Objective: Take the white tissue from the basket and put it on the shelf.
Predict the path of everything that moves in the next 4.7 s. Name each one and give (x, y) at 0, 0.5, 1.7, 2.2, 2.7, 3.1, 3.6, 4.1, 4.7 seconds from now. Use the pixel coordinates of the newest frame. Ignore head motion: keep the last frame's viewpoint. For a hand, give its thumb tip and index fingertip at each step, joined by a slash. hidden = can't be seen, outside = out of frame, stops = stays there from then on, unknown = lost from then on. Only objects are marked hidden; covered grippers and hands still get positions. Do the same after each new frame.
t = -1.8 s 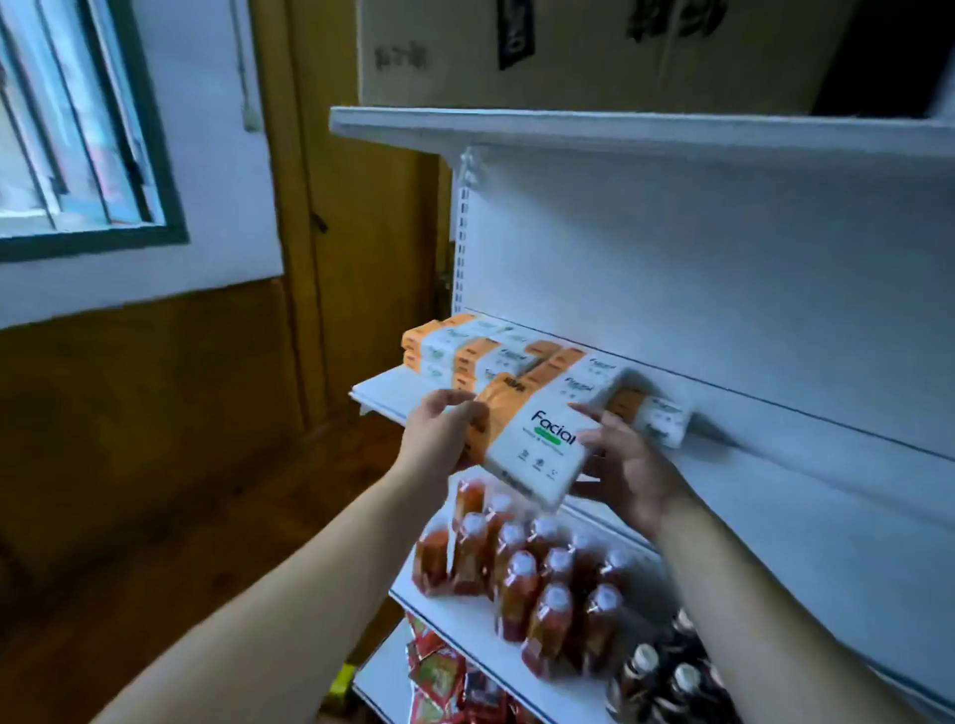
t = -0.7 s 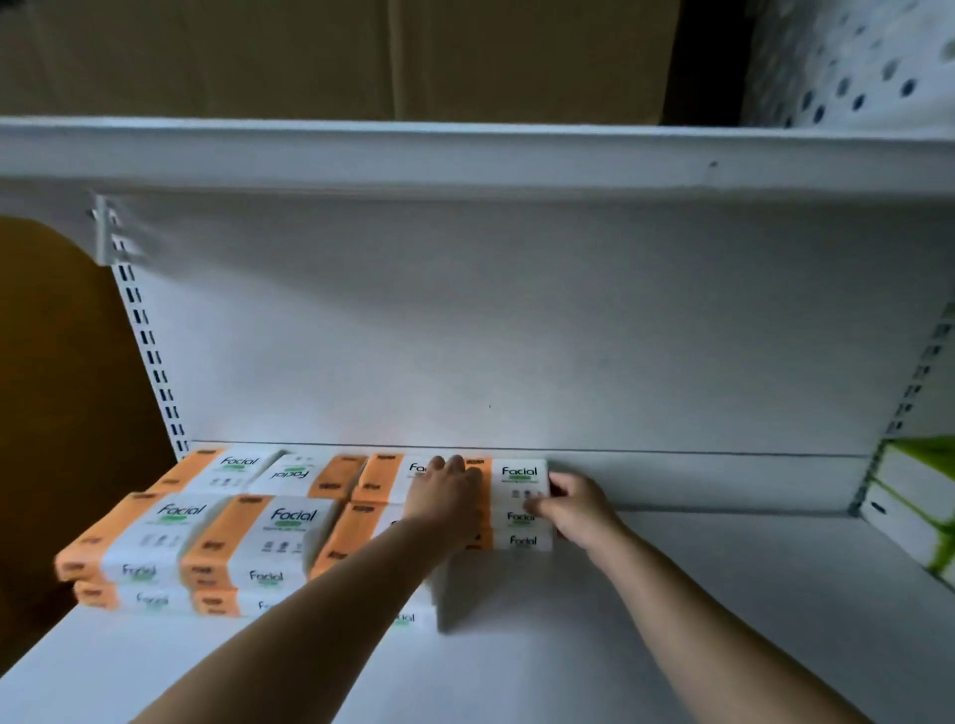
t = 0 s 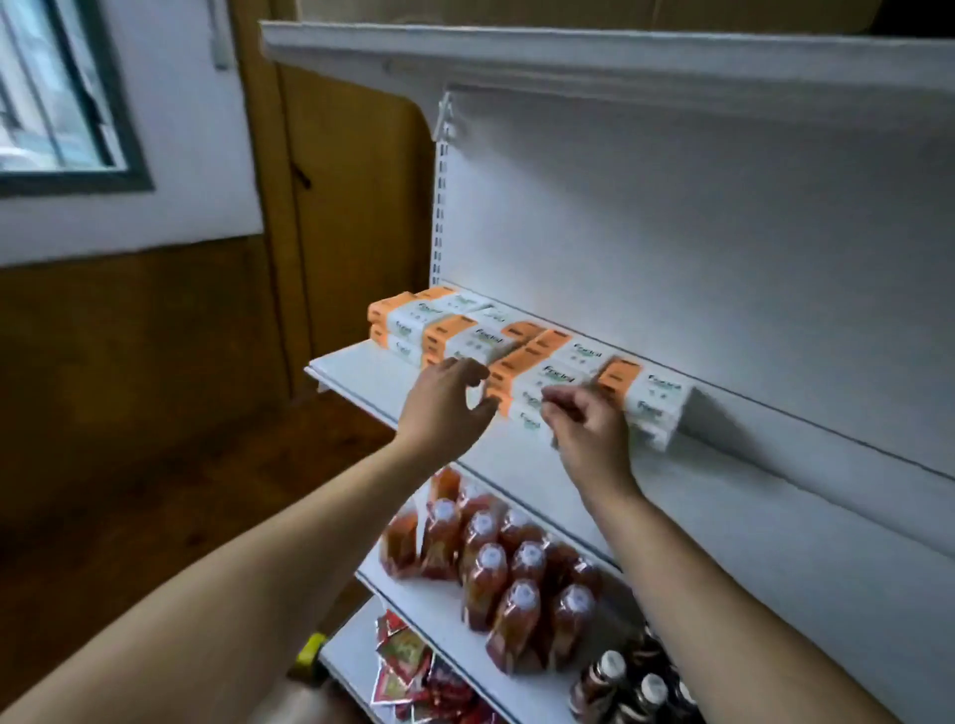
white and orange tissue pack: hidden hidden outside outside outside outside (479, 417) (629, 464) (613, 443)
left hand: (495, 390)/(487, 365) outside outside outside outside outside (431, 423)/(408, 411) (613, 471)/(590, 464) (607, 462)/(600, 452)
right hand: (543, 406)/(537, 391) outside outside outside outside outside (515, 450)/(532, 415) (668, 479)/(684, 484) (647, 470)/(657, 464)

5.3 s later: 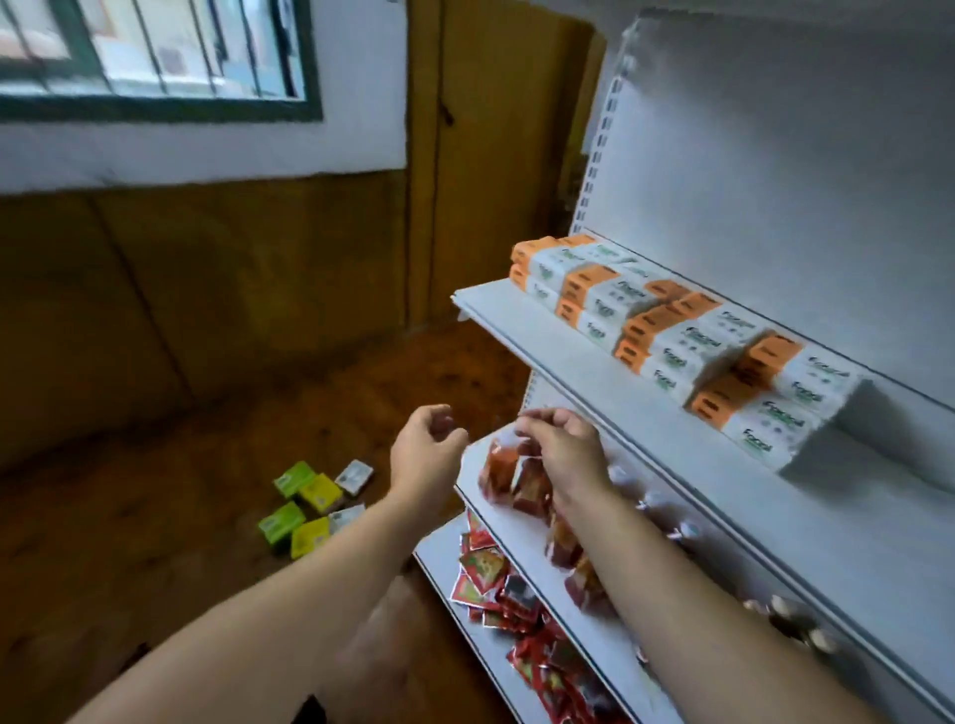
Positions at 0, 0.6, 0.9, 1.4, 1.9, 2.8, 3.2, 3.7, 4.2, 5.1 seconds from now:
white and orange tissue pack: outside outside outside outside outside (390, 391) (694, 406) (785, 391) (770, 397) (771, 388)
left hand: (459, 430)/(451, 406) outside outside outside outside (343, 372)/(328, 361) (662, 376)/(663, 350) (756, 391)/(754, 340) (744, 383)/(750, 353) (293, 433)/(292, 424)
right hand: (516, 427)/(517, 422) (77, 628)/(60, 629) outside outside outside (407, 401)/(414, 387) (728, 432)/(730, 432) (817, 414)/(822, 429) (774, 420)/(788, 425) (328, 455)/(323, 443)

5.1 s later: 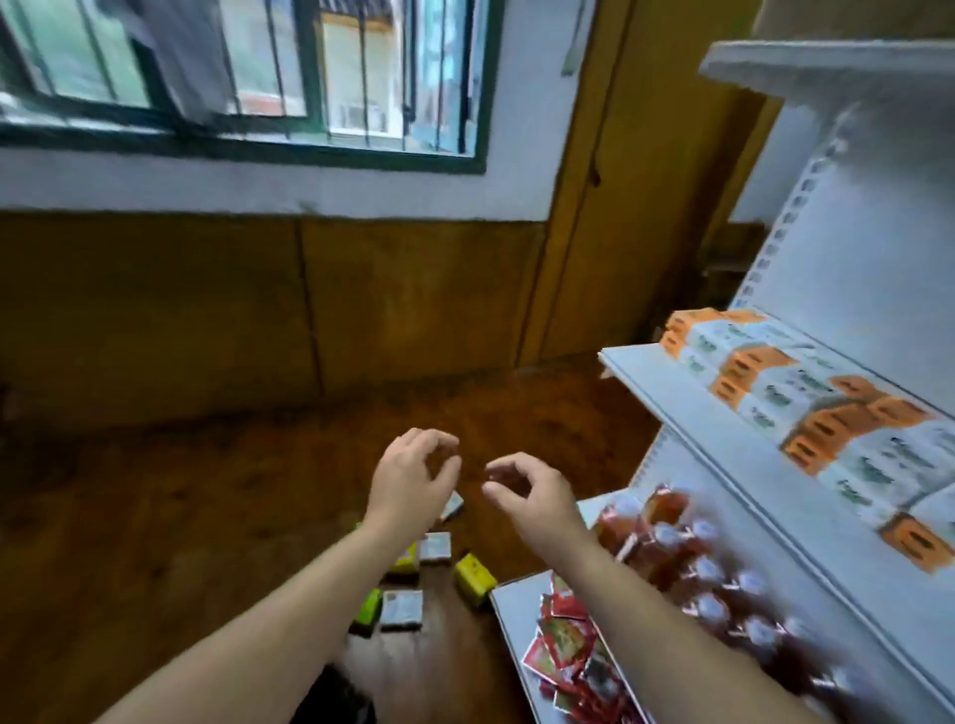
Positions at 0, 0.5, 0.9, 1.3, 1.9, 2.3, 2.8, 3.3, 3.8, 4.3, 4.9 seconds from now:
white and orange tissue pack: outside outside outside outside outside (205, 550) (616, 427) outside outside outside outside
left hand: (455, 460)/(454, 450) outside/(1, 684) outside outside outside (186, 536)/(158, 511) (576, 399)/(562, 417) outside outside outside (876, 518)/(863, 478)
right hand: (483, 489)/(482, 476) (103, 647)/(94, 641) (163, 716)/(160, 713) outside (183, 685)/(156, 701) (216, 524)/(217, 510) (662, 439)/(679, 429) outside outside outside outside

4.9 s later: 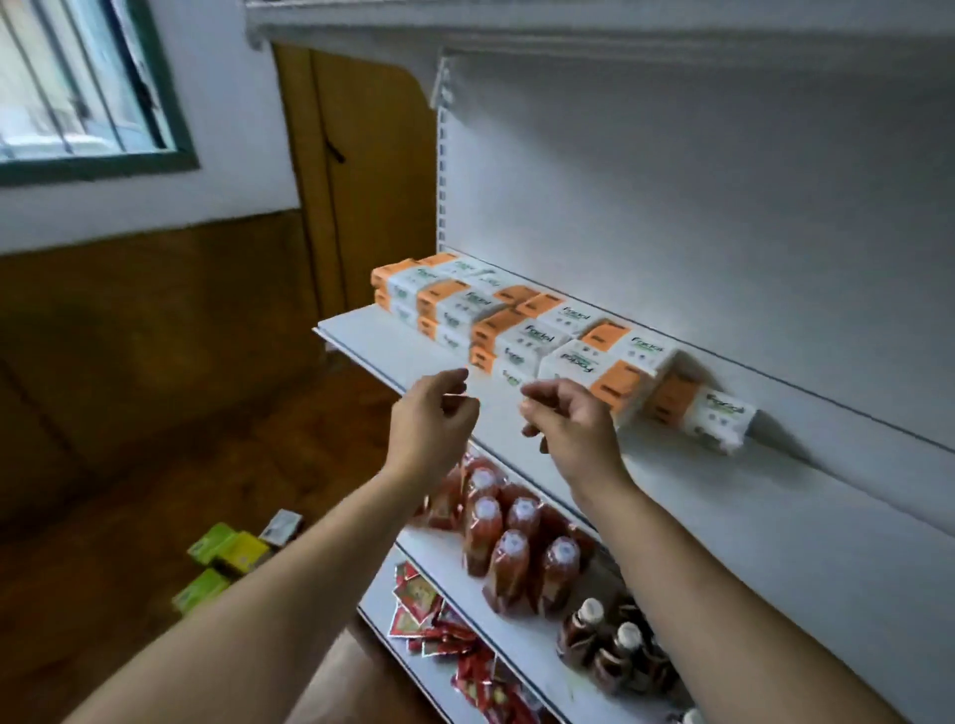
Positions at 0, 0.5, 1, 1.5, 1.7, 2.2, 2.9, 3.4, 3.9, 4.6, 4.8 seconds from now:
white and orange tissue pack: outside outside outside outside outside outside outside (312, 417) (716, 412) (714, 387) (716, 384)
left hand: (470, 393)/(465, 366) outside outside outside outside outside outside (290, 397)/(289, 383) (687, 409)/(670, 374) (678, 385)/(690, 365) (682, 374)/(695, 351)
right hand: (523, 403)/(521, 393) (22, 601)/(2, 596) outside outside outside outside outside (353, 446)/(368, 423) (764, 427)/(771, 438) (740, 415)/(748, 402) (750, 414)/(752, 404)

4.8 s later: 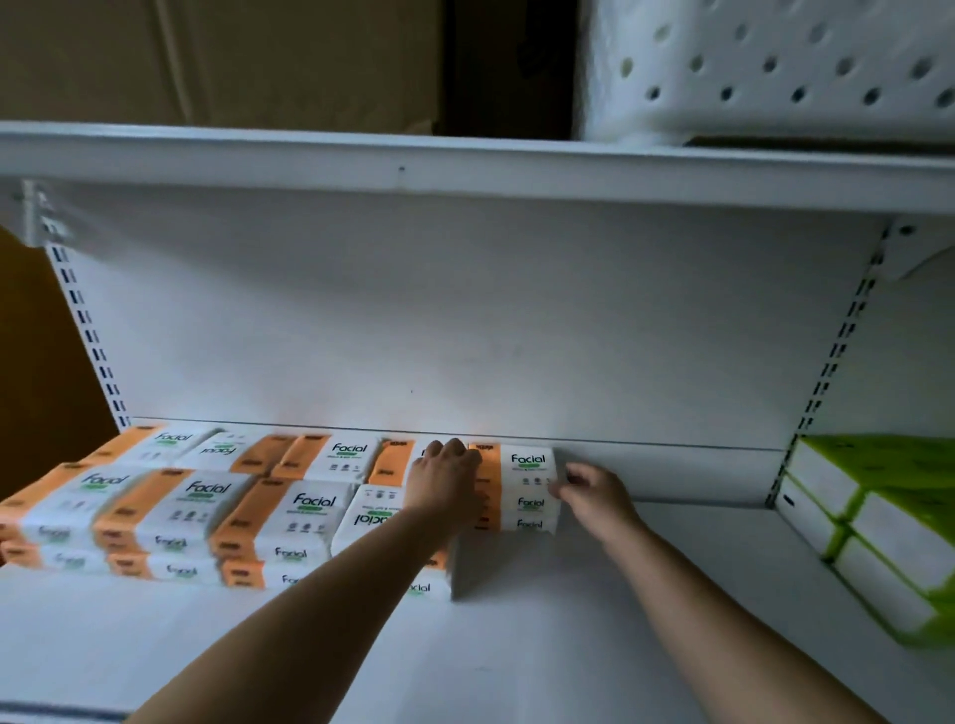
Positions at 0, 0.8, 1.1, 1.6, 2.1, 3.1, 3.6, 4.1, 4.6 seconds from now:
white and orange tissue pack: hidden hidden hidden hidden hidden hidden hidden outside (508, 667)

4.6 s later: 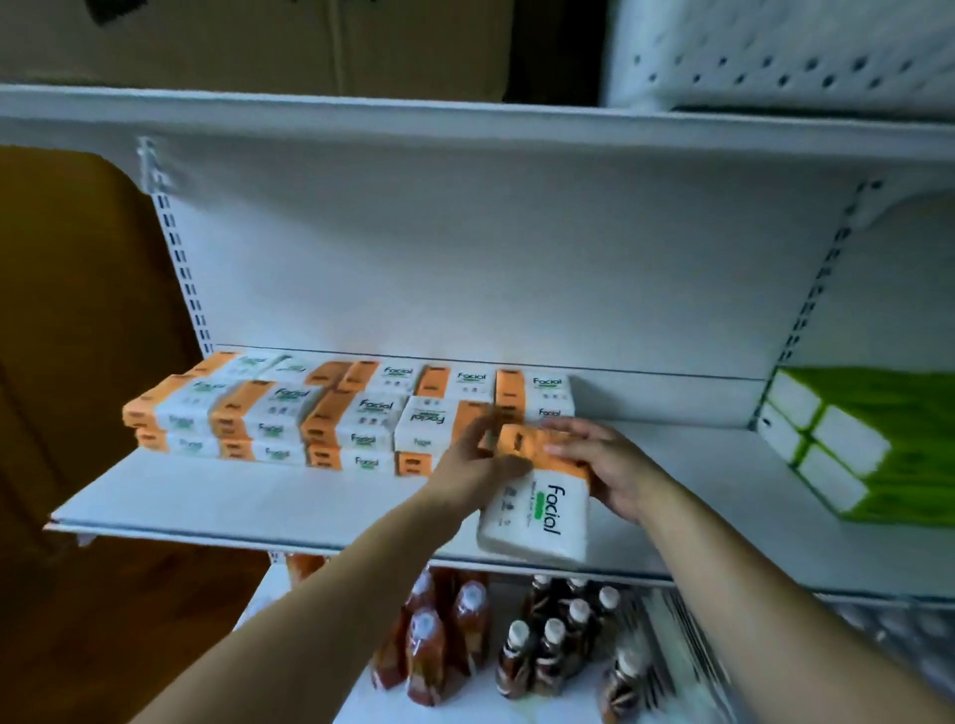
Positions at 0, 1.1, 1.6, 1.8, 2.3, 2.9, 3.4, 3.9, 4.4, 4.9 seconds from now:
white and orange tissue pack: (537, 494) (532, 457) stops
left hand: (521, 466)/(512, 419) (542, 499)/(529, 468) (536, 496)/(519, 463) (483, 502)/(469, 472) outside unknown
right hand: (541, 455)/(533, 427) (573, 484)/(562, 464) (584, 470)/(582, 455) (526, 482)/(519, 475) outside unknown

